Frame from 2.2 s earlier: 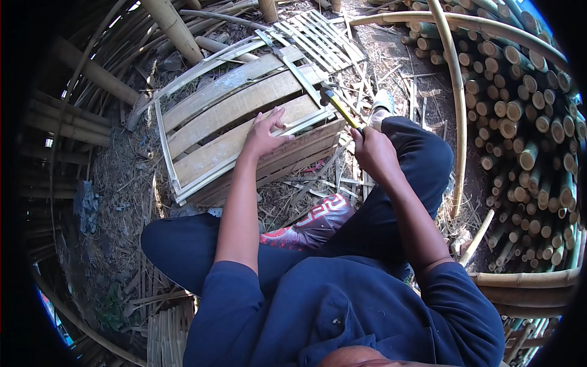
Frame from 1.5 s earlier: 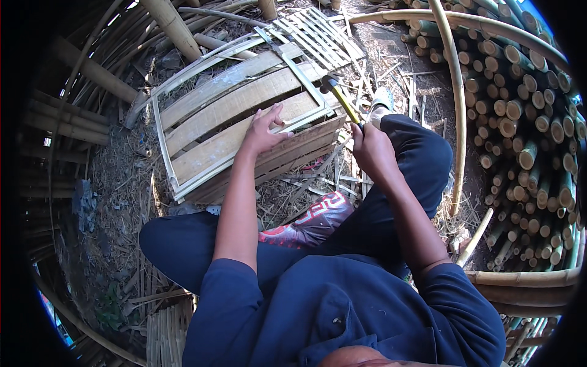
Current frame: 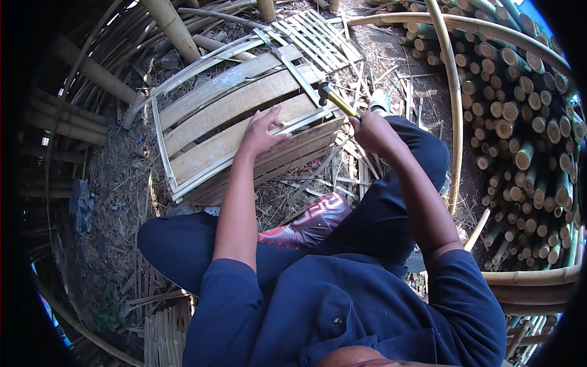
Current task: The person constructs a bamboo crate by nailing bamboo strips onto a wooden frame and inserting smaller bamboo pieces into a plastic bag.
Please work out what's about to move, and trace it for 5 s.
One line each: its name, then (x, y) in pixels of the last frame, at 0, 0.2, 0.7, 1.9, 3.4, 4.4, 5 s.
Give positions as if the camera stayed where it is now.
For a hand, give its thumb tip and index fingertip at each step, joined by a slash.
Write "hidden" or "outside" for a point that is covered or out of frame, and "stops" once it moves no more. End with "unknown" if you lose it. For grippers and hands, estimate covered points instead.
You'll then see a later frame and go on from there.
yellow-handled claw hammer: (341, 104) (347, 64) (340, 104) (340, 103) (342, 97) (340, 92) (338, 89)
right hand: (349, 117)/(363, 130) (352, 90)/(361, 107) (349, 118)/(363, 135) (347, 116)/(361, 131) (351, 108)/(366, 121) (351, 101)/(365, 112) (346, 91)/(369, 108)

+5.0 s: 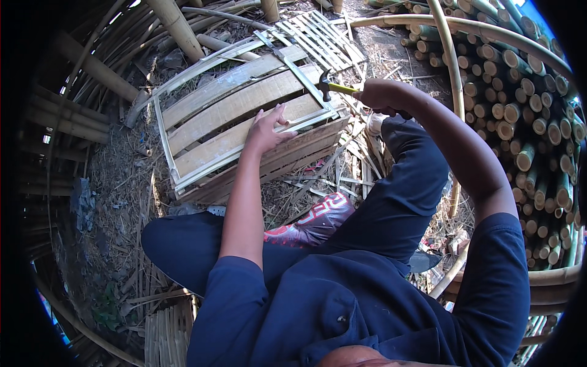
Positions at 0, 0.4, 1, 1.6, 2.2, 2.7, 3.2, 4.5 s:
yellow-handled claw hammer: (344, 89) (350, 82) (350, 87) (328, 82) (346, 98) (346, 102) (349, 56) (346, 84)
rectangular bamboo strip frame: (249, 113) (247, 112) (249, 112) (238, 107) stops
left hand: (295, 135)/(284, 104) (294, 135)/(282, 103) (294, 133)/(277, 126) (277, 140)/(260, 135) (293, 133)/(282, 116) stops
right hand: (352, 92)/(374, 108) (358, 91)/(382, 108) (358, 101)/(371, 120) (330, 96)/(336, 113) (356, 111)/(365, 126) (358, 114)/(370, 129) (356, 77)/(368, 94) (356, 91)/(379, 107)

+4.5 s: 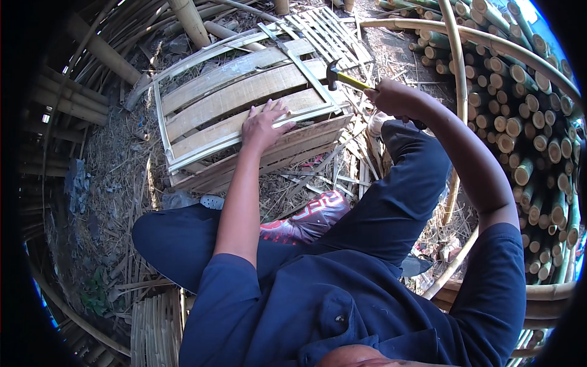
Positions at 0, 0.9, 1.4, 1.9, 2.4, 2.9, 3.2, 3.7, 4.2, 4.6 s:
yellow-handled claw hammer: (354, 83) (359, 76) (352, 91) (355, 74) (358, 81) (350, 76) (338, 72) (329, 63) (320, 75) (321, 84)
rectangular bamboo strip frame: (245, 96) (243, 95) (244, 96) (243, 95) (248, 97) (250, 97) (245, 89) (228, 69) (240, 93) (244, 103)
left hand: (295, 125)/(286, 110) (295, 125)/(287, 109) (296, 125)/(288, 110) (296, 125)/(287, 110) (293, 123)/(282, 113) (275, 112)/(262, 103) (258, 103)/(246, 96) (223, 73)/(220, 78) (256, 107)/(244, 99) (272, 130)/(262, 120)
right hand: (364, 91)/(385, 109) (367, 83)/(390, 102) (360, 93)/(383, 109) (367, 83)/(388, 103) (344, 97)/(356, 113) (331, 85)/(332, 91) (321, 70)/(316, 84) (318, 69)/(325, 89) (328, 94)/(329, 96) (325, 70)/(324, 83)

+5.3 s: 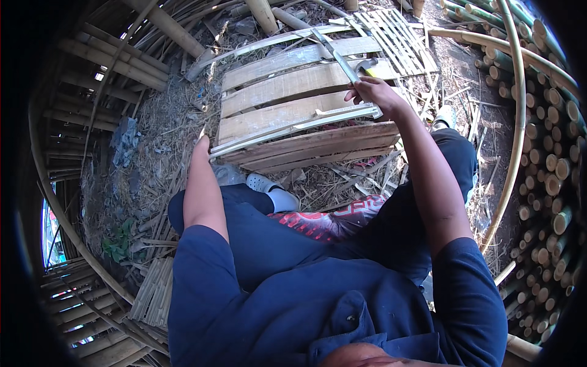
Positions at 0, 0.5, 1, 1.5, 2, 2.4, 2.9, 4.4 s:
yellow-handled claw hammer: (374, 77) (374, 77) (374, 77) (374, 77) (374, 77) (374, 77) (383, 87) (411, 87)
rectangular bamboo strip frame: (286, 99) (275, 82) (293, 65) (307, 81) (310, 79) (309, 79) (310, 81) (305, 77)
left hand: (209, 136)/(209, 147) (192, 135)/(202, 132) (197, 119)/(209, 121) (213, 132)/(215, 140) (313, 127)/(305, 109) (317, 137)/(310, 120) (318, 133)/(312, 121) (320, 125)/(309, 117)
right hand: (356, 83)/(349, 89) (351, 77)/(342, 80) (390, 74)/(378, 71) (385, 85)/(382, 94) (380, 89)/(386, 95) (381, 88)/(387, 90) (400, 118)/(405, 111) (421, 117)/(426, 117)

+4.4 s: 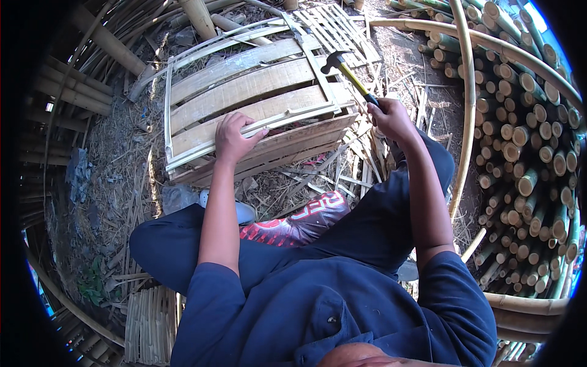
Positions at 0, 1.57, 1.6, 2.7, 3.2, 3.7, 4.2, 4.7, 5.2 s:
yellow-handled claw hammer: (354, 82) (356, 93) (355, 92) (352, 90) (351, 100) (349, 96) (355, 100) (348, 98) (353, 98)
left hand: (265, 131)/(253, 125) (268, 130)/(253, 104) stops
right hand: (367, 110)/(372, 108) (375, 107)/(367, 96) (375, 107)/(367, 96) (370, 108)/(364, 98) (373, 114)/(368, 112) (367, 114)/(362, 106) (381, 122)/(370, 106) (375, 123)/(362, 107) (373, 116)/(369, 111)

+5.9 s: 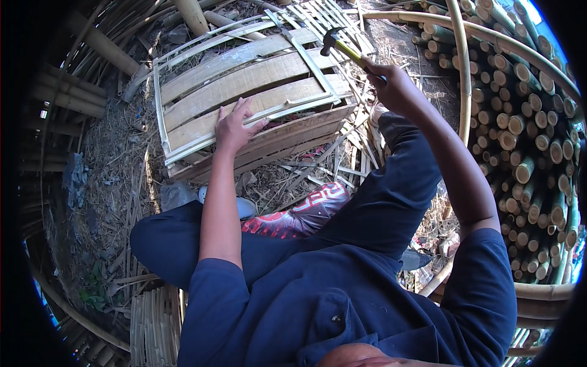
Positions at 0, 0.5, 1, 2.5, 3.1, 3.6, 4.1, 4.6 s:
yellow-handled claw hammer: (352, 55) (370, 35) (372, 47) (311, 69) (311, 72) (311, 68) (316, 76) (316, 76)
rectangular bamboo strip frame: (241, 78) (242, 79) (243, 67) outside (155, 3) outside (235, 84) (244, 98)
left hand: (265, 122)/(250, 97) (266, 123)/(255, 106) (238, 87)/(231, 82) (132, 41)/(133, 35) (140, 35)/(139, 29) (136, 28)/(143, 7) (232, 104)/(241, 91) (201, 102)/(192, 90)
right hand: (367, 77)/(363, 66) (377, 61)/(373, 44) (367, 69)/(369, 57) (310, 82)/(310, 67) (309, 82)/(311, 71) (308, 69)/(309, 64) (342, 40)/(309, 59) (328, 90)/(316, 82)

